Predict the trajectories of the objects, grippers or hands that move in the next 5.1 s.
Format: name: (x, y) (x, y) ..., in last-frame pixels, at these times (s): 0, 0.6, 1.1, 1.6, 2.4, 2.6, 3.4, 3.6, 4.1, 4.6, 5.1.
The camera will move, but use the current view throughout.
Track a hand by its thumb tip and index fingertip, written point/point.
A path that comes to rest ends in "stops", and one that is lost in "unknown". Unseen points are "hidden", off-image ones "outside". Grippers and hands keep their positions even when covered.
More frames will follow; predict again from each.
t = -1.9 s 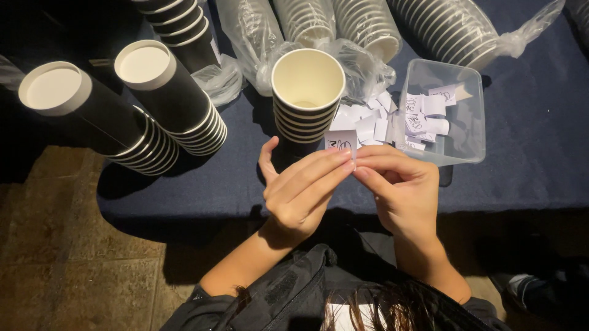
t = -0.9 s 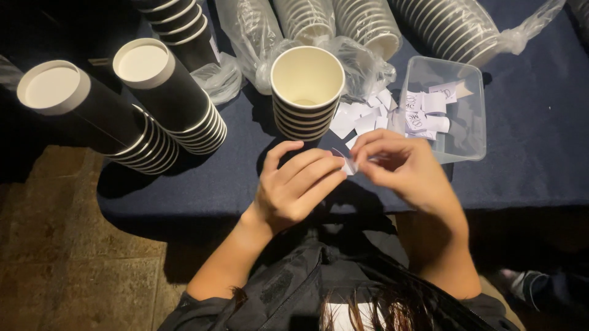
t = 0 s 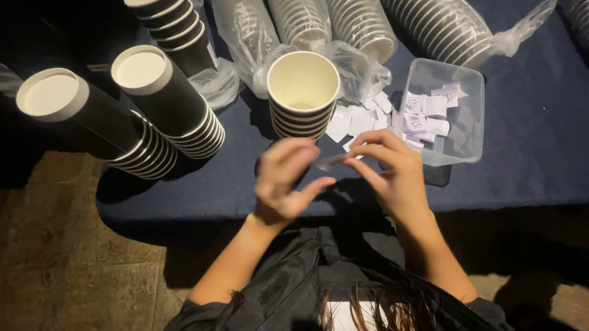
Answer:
stack of black paper cups: (302, 101) (310, 96) (312, 92) (315, 93) (318, 97) (321, 102) (371, 109) (365, 107) (381, 90) (320, 103) (306, 95)
black paper cup: hidden (322, 146) (319, 148) (321, 141) (325, 147) (330, 155) (337, 157) (336, 156) (253, 67) (323, 85) (306, 75)
white logo sticker: (332, 162) (348, 184) (362, 160) (341, 155) (335, 151) (334, 158) (338, 168) (339, 171) (277, 91) hidden hidden
left hand: (334, 175)/(314, 148) (342, 138)/(316, 105) (331, 162)/(305, 106) (299, 124)/(278, 90) (308, 134)/(279, 96) (309, 141)/(285, 101) (352, 182)/(304, 99) (350, 187)/(316, 100) (282, 98)/(229, 59) (343, 156)/(295, 81) (330, 125)/(274, 82)
right hand: (345, 159)/(347, 155) (353, 173)/(354, 175) (354, 156)/(358, 163) (349, 149)/(354, 156) (330, 144)/(351, 148) (336, 142)/(383, 112) (357, 136)/(378, 90) (339, 139)/(358, 92) (362, 132)/(380, 79) (319, 156)/(336, 97) (425, 122)/(429, 134)

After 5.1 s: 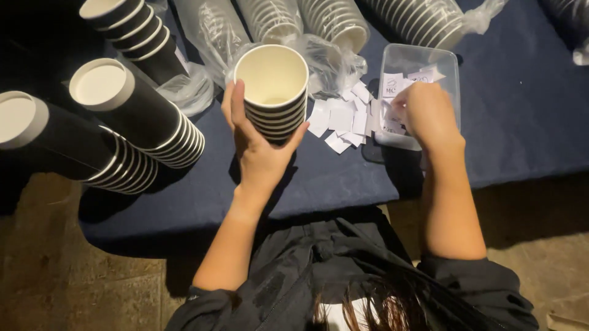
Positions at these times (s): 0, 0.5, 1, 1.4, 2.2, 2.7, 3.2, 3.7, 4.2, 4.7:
stack of black paper cups: (273, 96) (272, 98) (272, 98) (272, 98) (272, 98) (272, 98) (272, 98) (271, 99) (261, 85) (278, 88)
black paper cup: (271, 76) (271, 80) (271, 80) (271, 80) (271, 80) (271, 80) (271, 80) (263, 70) (240, 28) (265, 25)
black paper cup: hidden hidden hidden hidden hidden hidden hidden (289, 152) (283, 136) (290, 136)
white logo sticker: (398, 110) (353, 133) (315, 140) (311, 143) (310, 145) (287, 147) (305, 151) (321, 137) (331, 147) (299, 143)
white sticker backing paper: hidden hidden hidden hidden (310, 147) (330, 121) (328, 121) hidden hidden hidden
left hand: (303, 123)/(238, 86) (337, 159)/(336, 146) (316, 167)/(320, 153) (308, 174)/(318, 163) (323, 173)/(313, 157) (276, 155)/(275, 159) (316, 175)/(314, 171) (307, 142)/(266, 108) (306, 149)/(272, 101) (272, 118)/(266, 95)
right hand: (402, 110)/(406, 121) (410, 147)/(370, 124) (325, 161)/(325, 157) (324, 165)/(325, 159) (322, 162)/(323, 156) (351, 120)/(353, 116) (318, 167)/(323, 164) (328, 135)/(323, 143) (335, 144)/(331, 148) (311, 137)/(316, 142)

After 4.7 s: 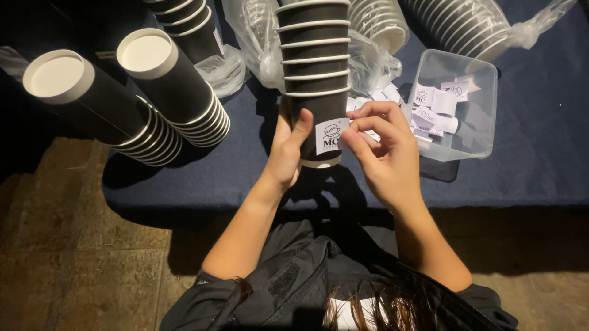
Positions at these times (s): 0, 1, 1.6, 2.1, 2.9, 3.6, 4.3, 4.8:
stack of black paper cups: (316, 78) (329, 92) (321, 86) (323, 79) (377, 87) (279, 9) outside outside
stack of black paper cups: (175, 88) (175, 88) (175, 88) (175, 88) (175, 88) (175, 88) (175, 88) (198, 74)
black paper cup: (313, 12) (324, 27) (309, 10) (312, 3) (389, 43) hidden hidden hidden
black paper cup: (319, 129) (332, 145) (330, 138) (331, 135) (255, 35) outside outside hidden
white logo sticker: (332, 136) (335, 147) (334, 136) (342, 135) (273, 35) hidden hidden hidden
left hand: (305, 108)/(300, 85) (304, 125)/(311, 102) (301, 131)/(317, 127) (357, 149)/(322, 94) (281, 50)/(227, 1) (227, 155)/(190, 131) (202, 142)/(171, 128) (236, 103)/(158, 74)
right hand: (345, 131)/(349, 138) (332, 125)/(367, 104) (364, 127)/(367, 93) (367, 131)/(374, 94) (358, 126)/(389, 53) (260, 43)/outside (189, 33)/outside (171, 6)/outside

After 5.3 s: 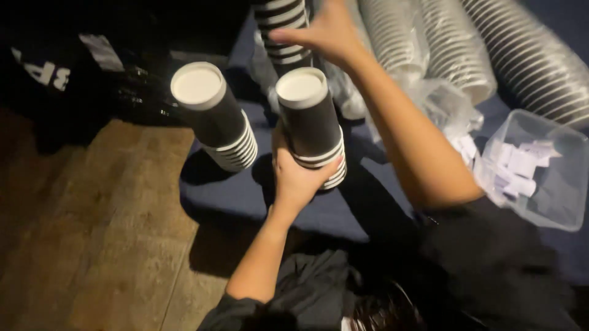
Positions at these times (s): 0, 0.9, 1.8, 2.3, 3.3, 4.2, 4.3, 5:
stack of black paper cups: (281, 13) (308, 33) (295, 28) (297, 26) (413, 58) stops
stack of black paper cups: (311, 127) (309, 133) (335, 141) (315, 119) (409, 163) (369, 185) (361, 189) (374, 123)
stack of black paper cups: (291, 53) (306, 63) (293, 59) (293, 61) (382, 85) stops
white logo sticker: hidden hidden hidden hidden hidden (528, 162) (540, 159) (450, 195)
left hand: (339, 158)/(285, 118) (337, 166)/(278, 128) (354, 175)/(305, 130) (341, 156)/(286, 116) (403, 203)/(390, 138) (333, 206)/(311, 156) (318, 217)/(308, 167) (394, 169)/(351, 133)
right hand: (271, 34)/outside (288, 75)/(327, 20) (276, 84)/(315, 21) (284, 83)/(329, 14) (411, 237)/(425, 146) (547, 173)/(524, 160) (550, 164)/(546, 148) (461, 198)/(460, 197)

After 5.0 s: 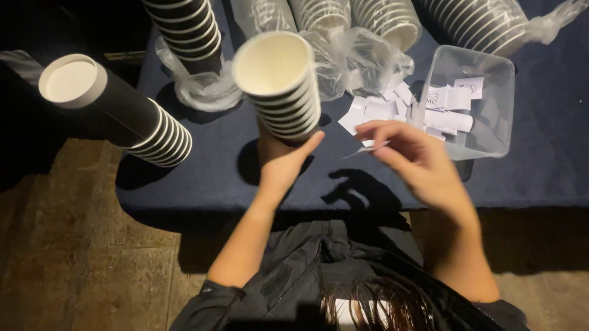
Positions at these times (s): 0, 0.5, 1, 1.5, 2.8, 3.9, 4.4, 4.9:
stack of black paper cups: (281, 90) (299, 91) stops
white logo sticker: (364, 150) (352, 168) (356, 130) (356, 137) (348, 148) stops
left hand: (321, 134)/(272, 106) (337, 171)/(353, 177) (351, 152)/(356, 142) (347, 150)/(347, 144) (351, 173)/(360, 168) (351, 178)/(361, 171) stops
right hand: (374, 151)/(374, 150) (359, 163)/(357, 147) (351, 163)/(360, 142) (384, 135)/(390, 129) (364, 170)/(367, 164) stops

